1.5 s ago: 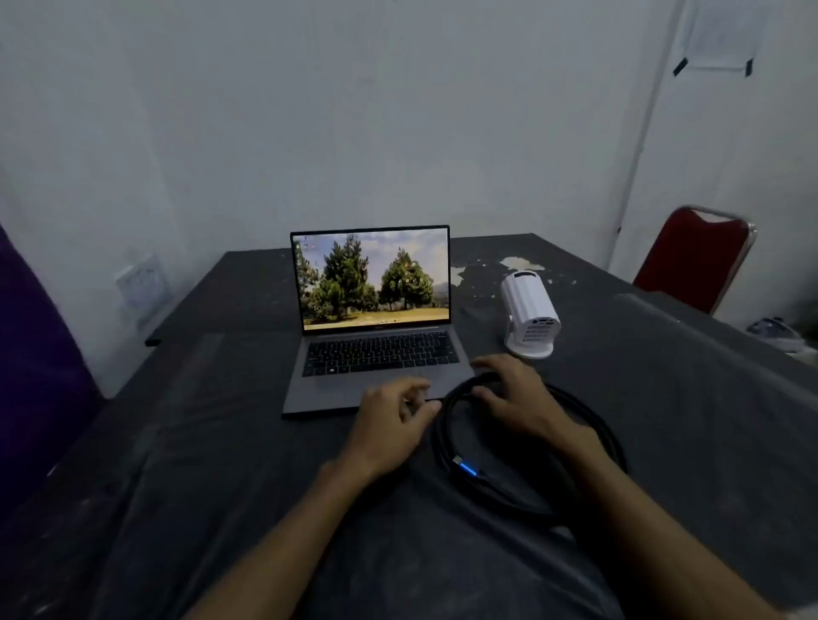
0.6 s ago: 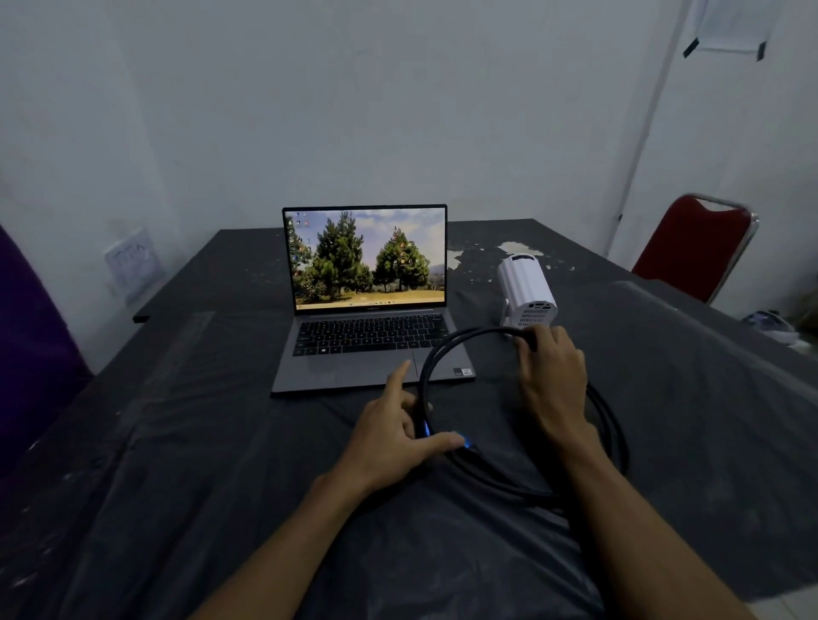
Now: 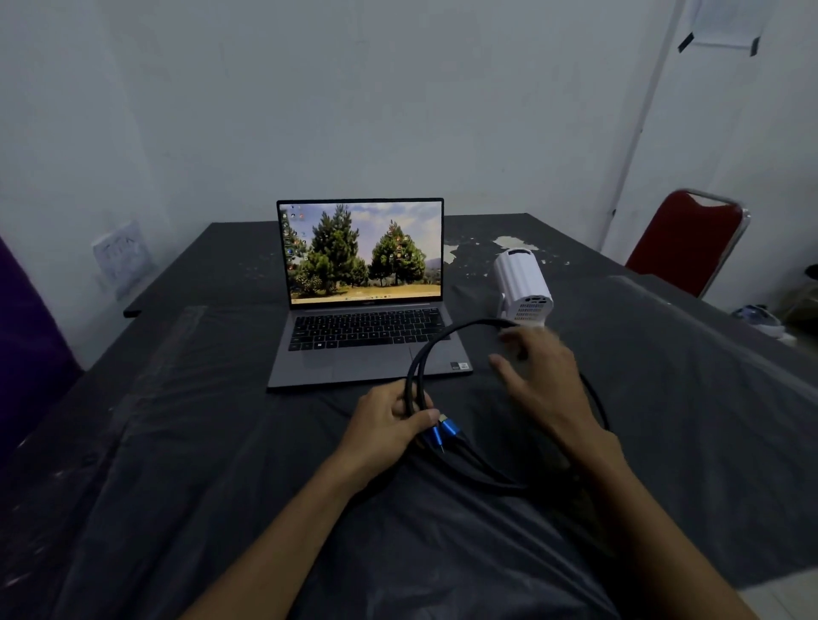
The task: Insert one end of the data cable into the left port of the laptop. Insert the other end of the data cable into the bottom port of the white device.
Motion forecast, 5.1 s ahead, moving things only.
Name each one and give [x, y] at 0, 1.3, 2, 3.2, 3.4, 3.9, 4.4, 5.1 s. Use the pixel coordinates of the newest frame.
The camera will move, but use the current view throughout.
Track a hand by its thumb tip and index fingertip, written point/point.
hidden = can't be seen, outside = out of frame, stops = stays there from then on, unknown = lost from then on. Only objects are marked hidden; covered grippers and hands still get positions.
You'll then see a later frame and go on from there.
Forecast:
black data cable with blue plugs: [498, 403] [438, 375] [196, 278] [155, 325] [186, 317] [210, 310] [220, 311] [214, 309]
left hand: [437, 413]/[432, 413] [370, 368]/[388, 366] [138, 335]/[149, 322] [166, 374]/[128, 361] [187, 373]/[193, 360] [238, 359]/[231, 360] [270, 335]/[263, 325] [254, 331]/[262, 325]
right hand: [491, 360]/[499, 341] [466, 444]/[455, 436] [293, 320]/[278, 314] [235, 299]/[231, 303] [266, 311]/[263, 305] [337, 336]/[351, 317] [416, 332]/[435, 323] [419, 330]/[436, 324]

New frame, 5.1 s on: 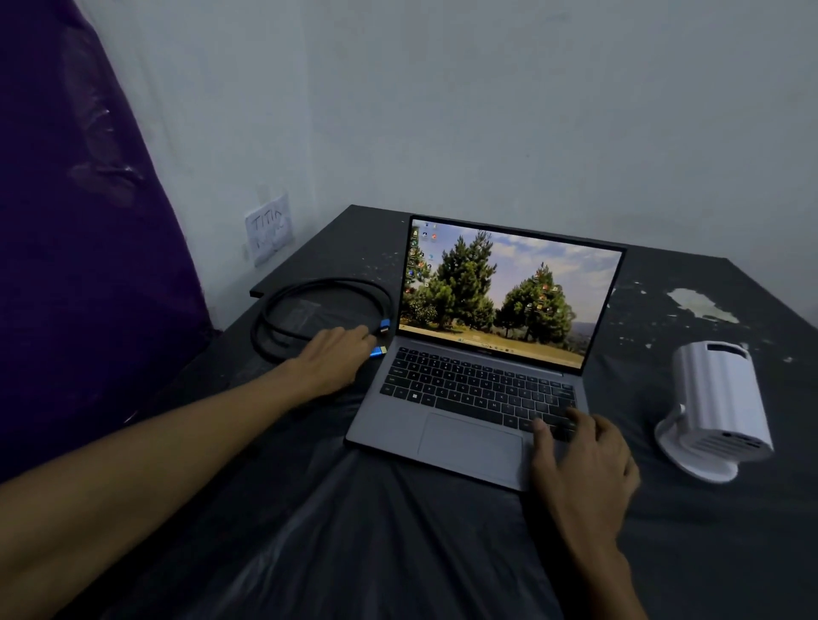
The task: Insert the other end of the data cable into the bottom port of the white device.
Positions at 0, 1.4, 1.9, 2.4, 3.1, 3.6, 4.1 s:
black data cable with blue plugs: [320, 320] hidden [329, 305] [317, 293] [315, 269] [353, 326] [348, 313]
right hand: [542, 425]/[566, 418] [536, 415]/[568, 420] [541, 419]/[573, 420] [545, 420]/[570, 418] [345, 293]/[380, 273] [400, 308]/[394, 301] [386, 325]/[402, 300]

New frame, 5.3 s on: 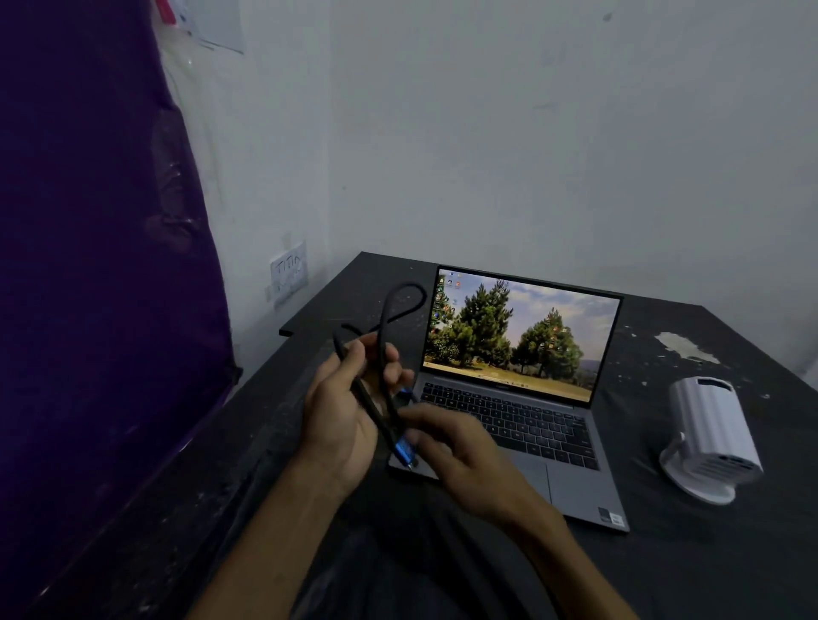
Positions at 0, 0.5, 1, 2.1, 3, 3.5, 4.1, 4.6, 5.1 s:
black data cable with blue plugs: [386, 358] [432, 344] [483, 392] [811, 409] outside outside outside outside outside
left hand: [364, 343]/[388, 342] [317, 385]/[319, 358] [358, 379]/[381, 358] [614, 431]/[631, 445] [715, 466]/[727, 453] [715, 478]/[724, 478] [724, 487]/[751, 523] [723, 481]/[749, 511] [723, 478]/[747, 502]
right hand: [415, 426]/[389, 417] [537, 297]/[522, 283] [600, 329]/[597, 313] [813, 459]/[794, 441] [726, 492]/[710, 471] [749, 430]/[761, 425] [725, 424]/[722, 425] stops

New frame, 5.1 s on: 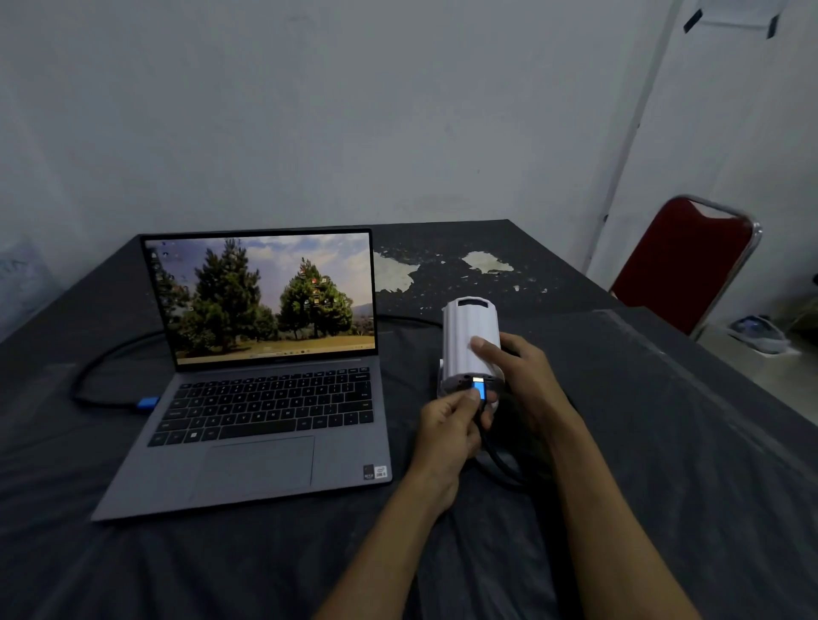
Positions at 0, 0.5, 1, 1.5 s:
black data cable with blue plugs: [562, 399] [568, 398] [557, 376] [393, 327]
left hand: [473, 390]/[494, 407] [483, 389]/[500, 399] [486, 400]/[498, 405] [389, 386]/[396, 381]
right hand: [473, 340]/[478, 337] [472, 344]/[469, 341] [474, 340]/[466, 330] [465, 305]/[485, 280]

